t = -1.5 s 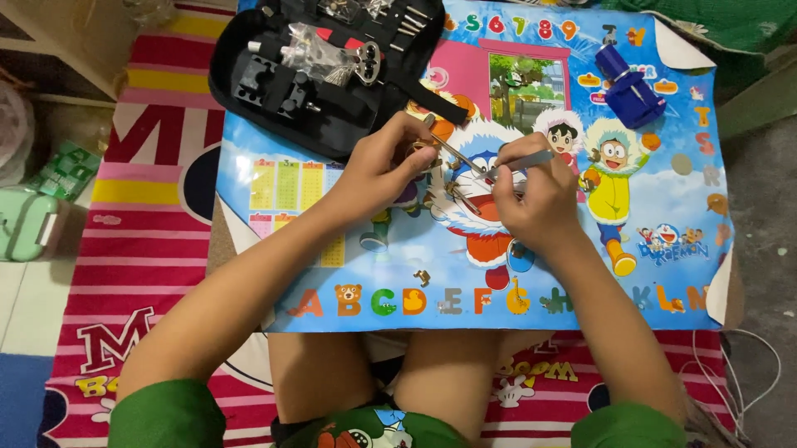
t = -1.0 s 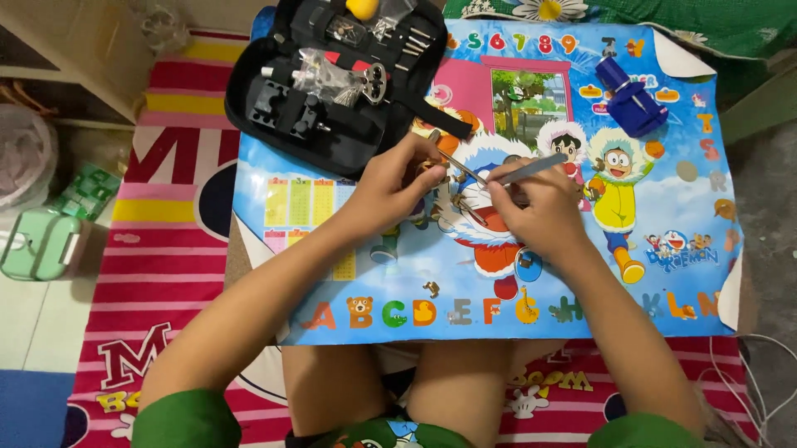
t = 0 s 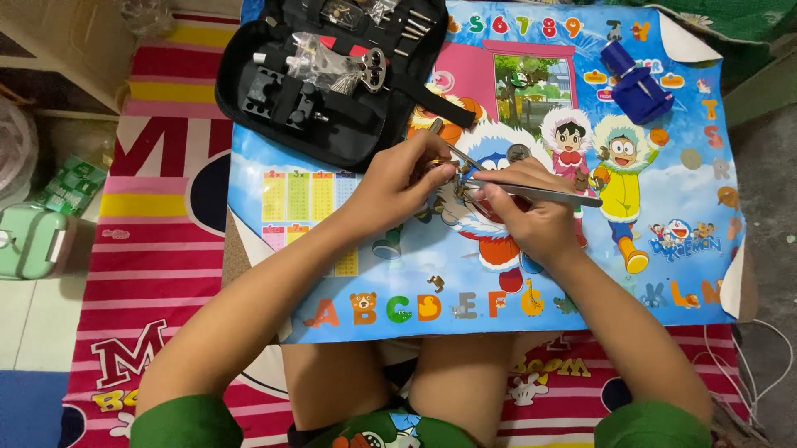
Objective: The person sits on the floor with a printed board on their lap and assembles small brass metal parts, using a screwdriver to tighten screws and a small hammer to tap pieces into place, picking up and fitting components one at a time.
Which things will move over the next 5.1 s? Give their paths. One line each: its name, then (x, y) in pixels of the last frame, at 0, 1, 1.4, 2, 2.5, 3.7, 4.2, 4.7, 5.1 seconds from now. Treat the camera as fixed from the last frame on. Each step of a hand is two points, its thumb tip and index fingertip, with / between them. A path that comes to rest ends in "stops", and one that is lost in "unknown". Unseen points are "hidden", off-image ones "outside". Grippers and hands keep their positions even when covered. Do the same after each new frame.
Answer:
metal tweezers: (533, 192) (531, 187) (532, 175) (526, 156) (526, 153) (536, 171) (528, 169) (581, 169) (585, 222)
small brass watch case: (445, 169) (448, 171) (447, 176) (445, 179) (444, 177) (441, 168) (437, 175) (443, 180) (465, 203)
left hand: (449, 169)/(449, 159) (451, 170)/(449, 159) (455, 176)/(451, 166) (455, 178)/(447, 170) (452, 174)/(442, 169) (445, 173)/(440, 153) (449, 187)/(440, 151) (455, 195)/(464, 148) (471, 213)/(487, 179)
right hand: (487, 185)/(475, 174) (486, 184)/(475, 176) (488, 182)/(473, 187) (488, 176)/(474, 188) (488, 177)/(473, 190) (495, 178)/(479, 173) (488, 182)/(471, 175) (533, 160)/(516, 154) (537, 199)/(524, 179)

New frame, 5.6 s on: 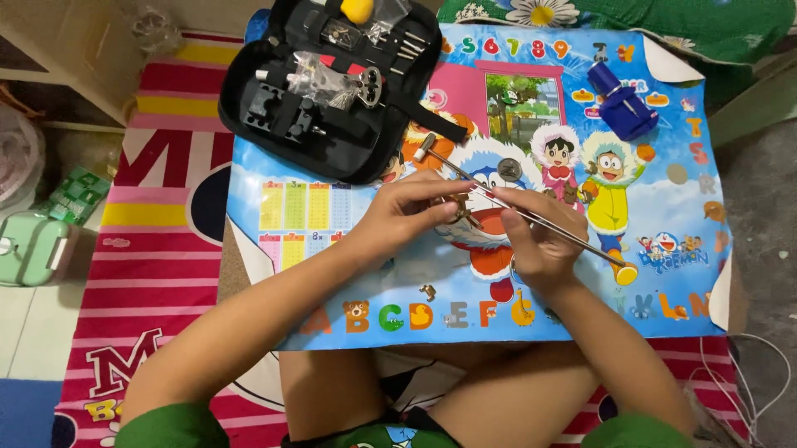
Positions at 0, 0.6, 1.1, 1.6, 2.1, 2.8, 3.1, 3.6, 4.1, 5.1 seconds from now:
metal tweezers: (555, 229) (549, 227) (552, 221) (555, 218) (554, 215) (555, 201) (555, 198) (541, 191) (515, 206) (494, 186)
small brass watch case: (453, 208) (448, 207) (448, 208) (447, 209) (448, 208) (441, 197) (444, 197) (448, 198) (440, 190) (435, 175)
left hand: (456, 211)/(468, 184) (454, 212)/(467, 186) (456, 212)/(470, 187) (456, 214)/(471, 192) (454, 213)/(468, 193) (453, 204)/(443, 138) (456, 204)/(456, 152) (458, 205)/(461, 161) (444, 192)/(436, 160) (431, 176)/(415, 127)
right hand: (509, 207)/(498, 192) (510, 208)/(496, 190) (511, 204)/(494, 190) (510, 201)/(492, 190) (511, 199)/(488, 192) (516, 204)/(493, 202) (513, 205)/(493, 205) (484, 215)/(510, 212) (472, 222)/(496, 223) (491, 200)/(477, 211)

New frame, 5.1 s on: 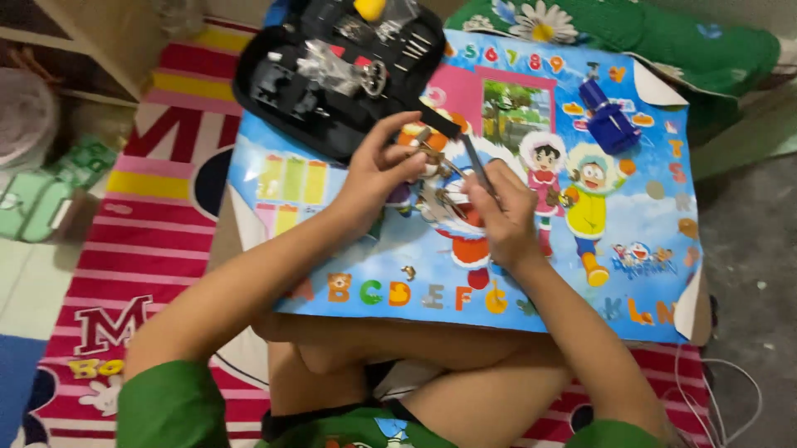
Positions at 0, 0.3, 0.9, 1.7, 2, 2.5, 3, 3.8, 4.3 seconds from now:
metal tweezers: (479, 172) (504, 153) (492, 159) (461, 174) (458, 178) (475, 186) (492, 185) (485, 198) (476, 206)
small brass watch case: (427, 158) (436, 165) (432, 149) (438, 155) (439, 168) (446, 186) (422, 165) (419, 162) (420, 156)
left hand: (423, 158)/(413, 113) (420, 153)/(424, 119) (426, 165)/(423, 131) (434, 170)/(437, 138) (444, 186)/(447, 153) (449, 202)/(454, 163) (423, 164)/(433, 149) (411, 146)/(423, 136) (405, 145)/(416, 125)
right hand: (475, 184)/(462, 194) (495, 166)/(478, 157) (487, 172)/(471, 181) (462, 190)/(458, 176) (459, 193)/(452, 180) (461, 179)/(460, 176) (485, 184)/(472, 176) (469, 197)/(460, 182) (462, 201)/(457, 187)

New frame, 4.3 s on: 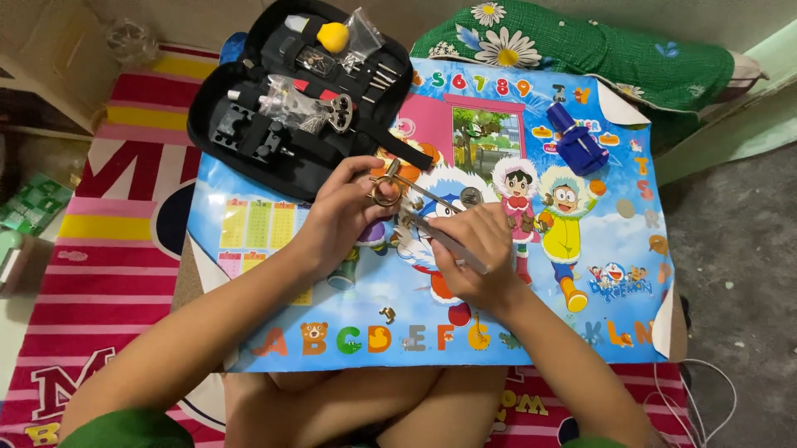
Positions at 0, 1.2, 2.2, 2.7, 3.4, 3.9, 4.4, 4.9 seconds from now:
metal tweezers: (446, 241) (455, 232) (457, 220) (463, 219) (455, 218) (457, 232) (452, 240) (441, 232)
small brass watch case: (386, 192) (390, 195) (404, 204) (404, 200) (415, 208) (432, 218) (431, 233) (421, 233)
left hand: (369, 183)/(380, 159) (394, 206)/(397, 170) (404, 218)/(411, 181) (394, 210)/(407, 179) (385, 222)/(415, 191) (394, 238)/(414, 218) (397, 248)/(404, 237) (415, 242)/(382, 238)
right hand: (431, 237)/(426, 222) (435, 228)/(448, 239) (440, 213)/(447, 227) (450, 210)/(454, 221) (436, 217)/(435, 209) (424, 224)/(428, 230) (422, 231)/(437, 207) (420, 220)/(441, 204)

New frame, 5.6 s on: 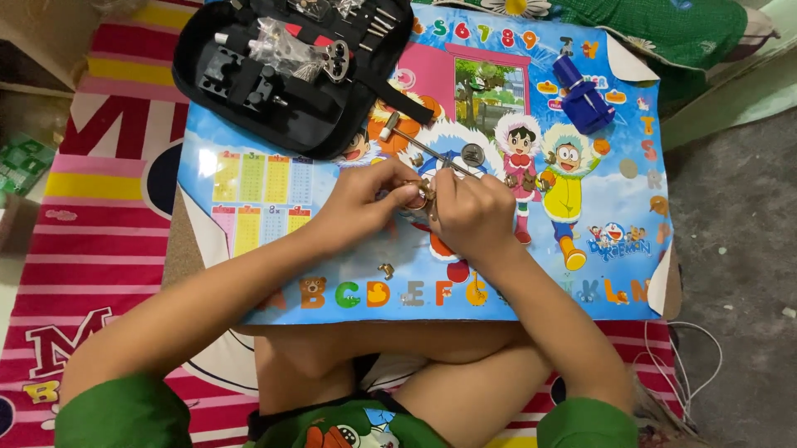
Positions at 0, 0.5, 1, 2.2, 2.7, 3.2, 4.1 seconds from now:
metal tweezers: (442, 189) (451, 181) (459, 173) (474, 182) (470, 188) hidden hidden
small brass watch case: (422, 195) (422, 194) (420, 196) (423, 200) (418, 197) (84, 91) (374, 185)
left hand: (415, 189)/(419, 184) (414, 195)/(420, 190) (416, 198)/(421, 194) (416, 202)/(421, 194) (412, 195)/(418, 189) (48, 87)/(43, 84) (366, 188)/(365, 178)
right hand: (439, 183)/(449, 188) (456, 172)/(465, 169) (463, 164)/(467, 155) (461, 175)/(481, 162) (456, 177)/(480, 164) (513, 167)/(507, 185) (482, 162)/(464, 163)

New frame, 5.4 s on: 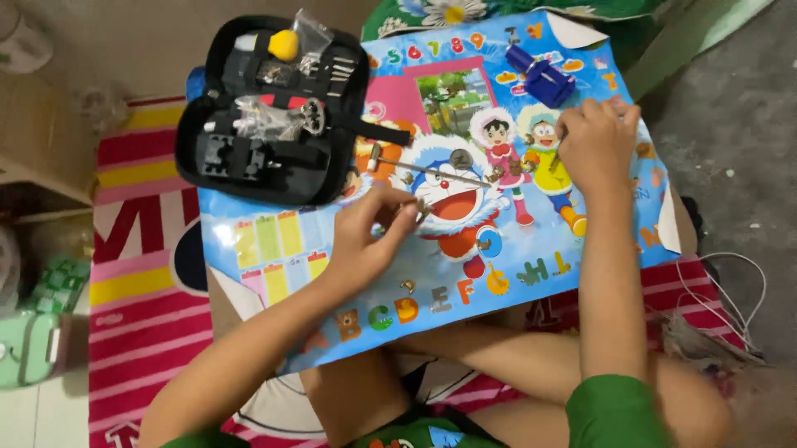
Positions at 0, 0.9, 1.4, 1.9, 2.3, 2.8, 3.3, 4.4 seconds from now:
metal tweezers: (564, 142) (568, 125) (571, 114) stops
small brass watch case: (417, 210) (429, 204) (411, 205) (415, 204) (420, 211) (428, 222) (393, 189) (393, 182)
left hand: (419, 207)/(419, 200) (427, 211)/(429, 202) (394, 191)/(402, 189) (404, 198)/(408, 193) (418, 206)/(417, 199) (435, 223)/(427, 214) (389, 186)/(391, 184) (402, 180)/(396, 175)
right hand: (569, 118)/(566, 135) (554, 124)/(550, 118) (433, 209)/(430, 211) (431, 208)/(428, 226) (436, 221)/(444, 242) (429, 213)/(429, 216) (427, 209)/(424, 217) (460, 157)/(454, 145)

